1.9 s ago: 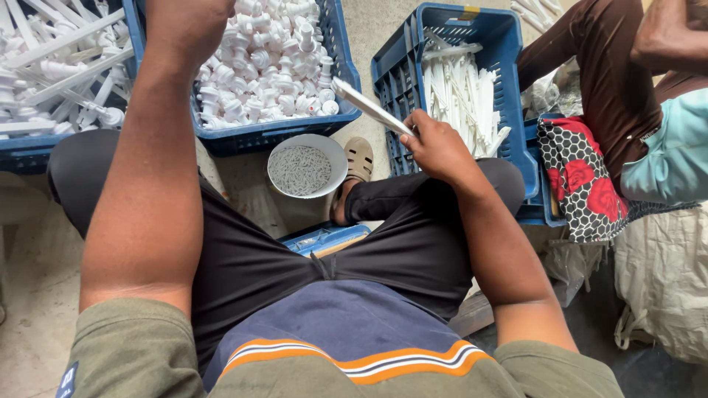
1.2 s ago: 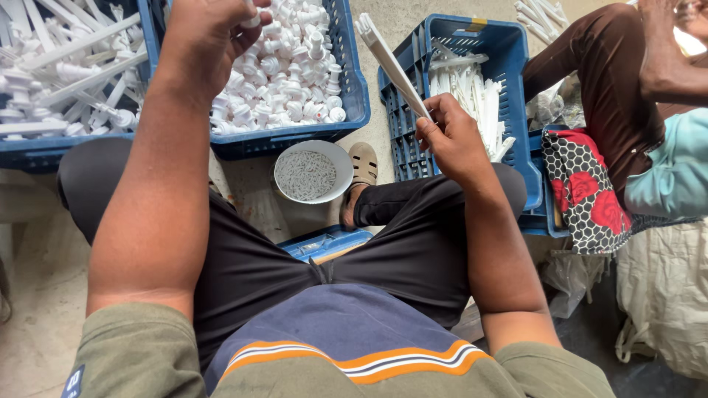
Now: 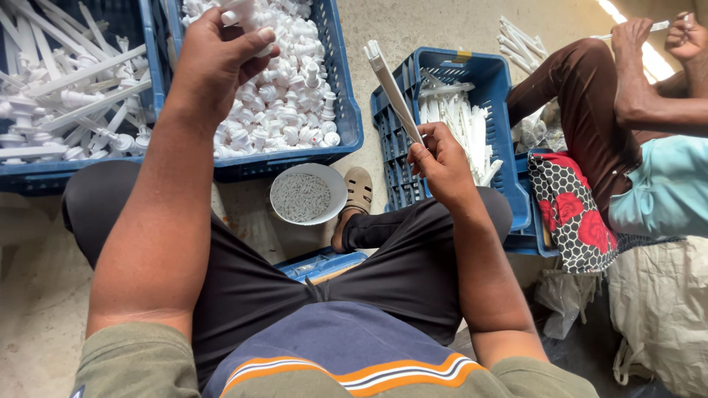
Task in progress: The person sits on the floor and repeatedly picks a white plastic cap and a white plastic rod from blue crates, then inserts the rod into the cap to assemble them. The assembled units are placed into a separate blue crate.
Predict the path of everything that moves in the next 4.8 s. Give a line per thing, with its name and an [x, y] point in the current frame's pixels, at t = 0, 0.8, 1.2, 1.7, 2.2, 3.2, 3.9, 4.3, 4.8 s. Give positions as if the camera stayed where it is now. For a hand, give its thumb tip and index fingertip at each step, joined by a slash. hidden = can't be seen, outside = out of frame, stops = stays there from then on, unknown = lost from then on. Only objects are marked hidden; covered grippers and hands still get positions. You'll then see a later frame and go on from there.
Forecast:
white plastic rod: [396, 97] [357, 67] [360, 98] [370, 111] [379, 108] [331, 117] [356, 87] [344, 105] [339, 98]
white plastic cap: [240, 14] [272, 1] [274, 24] [296, 54] [301, 67] [309, 151] [309, 76] [312, 90] [307, 87]
left hand: [267, 36]/[256, 17] [275, 17]/[287, 16] [290, 55]/[274, 1] [303, 52]/[314, 45] [319, 82]/[308, 53] [288, 109]/[304, 122] [320, 80]/[320, 68] [320, 89]/[330, 85] [322, 95]/[322, 83]
right hand: [414, 145]/[414, 136] [358, 95]/[348, 81] [355, 58]/[350, 56] [349, 70]/[348, 56] [357, 77]/[348, 61] [311, 155]/[310, 107] [347, 94]/[351, 90] [339, 110]/[335, 101] [333, 110]/[333, 98]

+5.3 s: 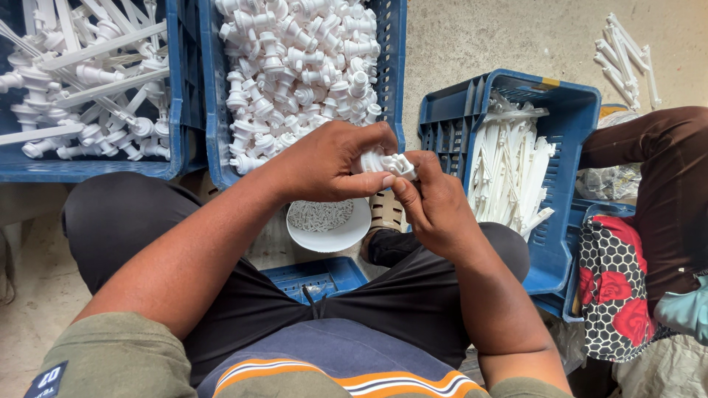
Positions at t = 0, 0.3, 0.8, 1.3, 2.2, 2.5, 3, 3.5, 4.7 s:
white plastic rod: [403, 167] [405, 166] [397, 162] [401, 156] [400, 153] [402, 155] [411, 169] [410, 168] [406, 165]
white plastic cap: [376, 163] [375, 158] [370, 157] [373, 149] [376, 147] [381, 149] [386, 163] stops
left hand: [385, 182]/[390, 155] [387, 175]/[394, 152] [390, 173]/[391, 144] [394, 162]/[388, 142] [399, 162]/[388, 141] [398, 163]/[392, 144] [394, 179]/[393, 155] [397, 181]/[396, 158] [394, 181]/[390, 153]
right hand: [395, 179]/[404, 159] [398, 180]/[404, 159] [393, 180]/[398, 152] [394, 174]/[400, 151] [396, 167]/[403, 139] [396, 167]/[404, 139] [404, 178]/[411, 158] [405, 179]/[404, 162] [402, 174]/[398, 176]

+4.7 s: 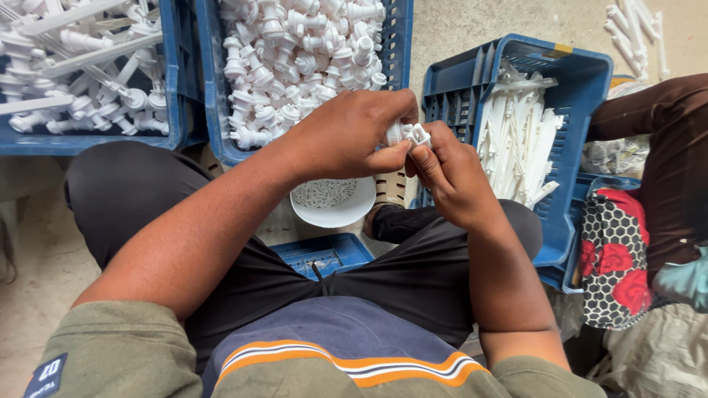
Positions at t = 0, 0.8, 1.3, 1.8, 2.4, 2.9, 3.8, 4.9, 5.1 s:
white plastic rod: [419, 137] [422, 174] [429, 177] [430, 175] [424, 165] [435, 171] [427, 166] [418, 123] [419, 123]
white plastic cap: [396, 134] [403, 128] [404, 118] [408, 118] [396, 115] [395, 111] [395, 108] [394, 113] [395, 116]
small metal pin: hidden hidden hidden hidden [403, 214] [448, 116] [398, 122] [407, 121] [409, 123]
left hand: [408, 153]/[403, 124] [405, 146]/[404, 113] [407, 136]/[403, 99] [415, 134]/[408, 100] [401, 138]/[398, 106] [396, 131]/[391, 104] [405, 135]/[394, 97] [410, 142]/[391, 99] [413, 144]/[392, 104]
right hand: [415, 145]/[410, 149] [430, 188]/[431, 192] [322, 199]/[327, 195] [319, 190]/[318, 190] [391, 265]/[371, 265] [450, 117]/[463, 112] [394, 120]/[400, 125] [400, 134]/[401, 122] [402, 131]/[403, 124]

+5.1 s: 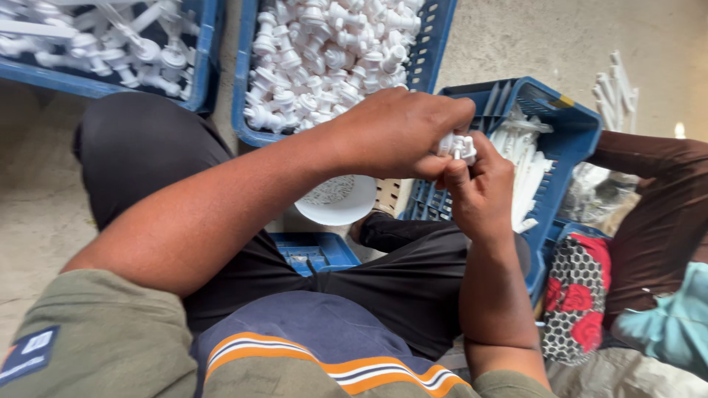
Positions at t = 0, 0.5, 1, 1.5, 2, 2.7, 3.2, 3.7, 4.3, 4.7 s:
white plastic rod: [468, 157] [474, 210] [473, 165] hidden hidden hidden hidden hidden outside outside
white plastic rod: hidden hidden hidden hidden hidden hidden hidden [624, 224] [661, 159] [545, 82]
left hand: [459, 176]/[448, 132] [461, 180]/[467, 130] [435, 174]/[467, 127] outside outside [283, 79]/[286, 60] [287, 70]/[285, 45] [283, 47]/[272, 38] [291, 31]/[284, 31] [296, 47]/[302, 43]
right hand: [453, 161]/[446, 153] [461, 165]/[462, 151] [453, 156]/[453, 152] [554, 141]/[581, 113] [558, 113]/[550, 115] [484, 185]/[503, 181] [504, 186]/[505, 186] [576, 288]/[586, 258] [604, 216]/[618, 185] [519, 138]/[524, 116]

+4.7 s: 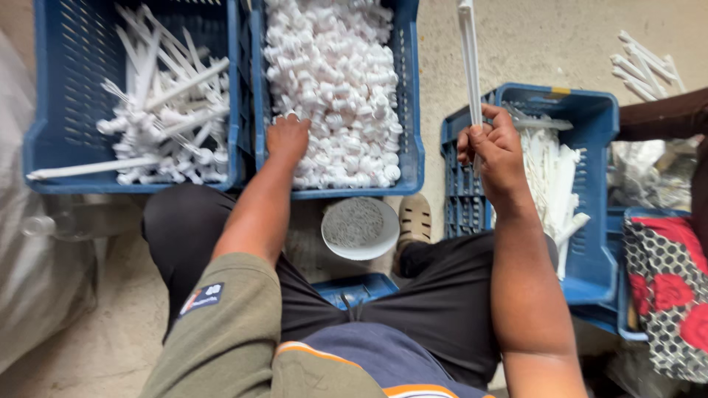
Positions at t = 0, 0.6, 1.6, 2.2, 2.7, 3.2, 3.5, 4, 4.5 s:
white plastic rod: [471, 77] [486, 79] [560, 106] [579, 148] [568, 153] [469, 157] [464, 154] [436, 144] [430, 140]
white plastic cap: hidden hidden [391, 99] [392, 105] [397, 114] [382, 112] [388, 115] [399, 126] [401, 131]
left hand: [301, 128]/[305, 124] [309, 110]/[306, 98] [403, 115]/[406, 90] [401, 117]/[397, 99] [405, 133]/[407, 103] [402, 119]/[389, 97] [404, 123]/[404, 110] [406, 134]/[417, 114] [416, 144]/[421, 118]
right hand: [472, 124]/[472, 107] [487, 119]/[480, 103] [541, 103]/[552, 104] [597, 108]/[625, 102] [580, 110]/[604, 100] [470, 127]/[463, 118] [456, 131]/[456, 119] [435, 148]/[430, 132] [433, 150]/[427, 133]

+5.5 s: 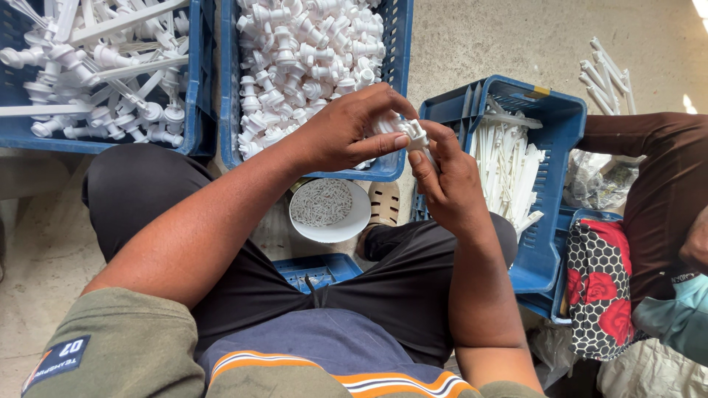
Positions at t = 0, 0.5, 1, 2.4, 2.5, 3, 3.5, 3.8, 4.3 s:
white plastic rod: [419, 139] [416, 138] [415, 139] [431, 188] [434, 188] [435, 181] [437, 179] [443, 178] [439, 168]
white plastic cap: [391, 126] [390, 131] [393, 134] [397, 134] [400, 133] [411, 128] [413, 125] [411, 121] [407, 123]
right hand: [412, 151]/[416, 124] [412, 154]/[412, 127] [410, 153]/[405, 136] [366, 233]/[367, 228] [354, 231]/[351, 225] [300, 207]/[299, 194] [318, 200]/[318, 194] [336, 216]/[336, 210] [431, 127]/[438, 128]

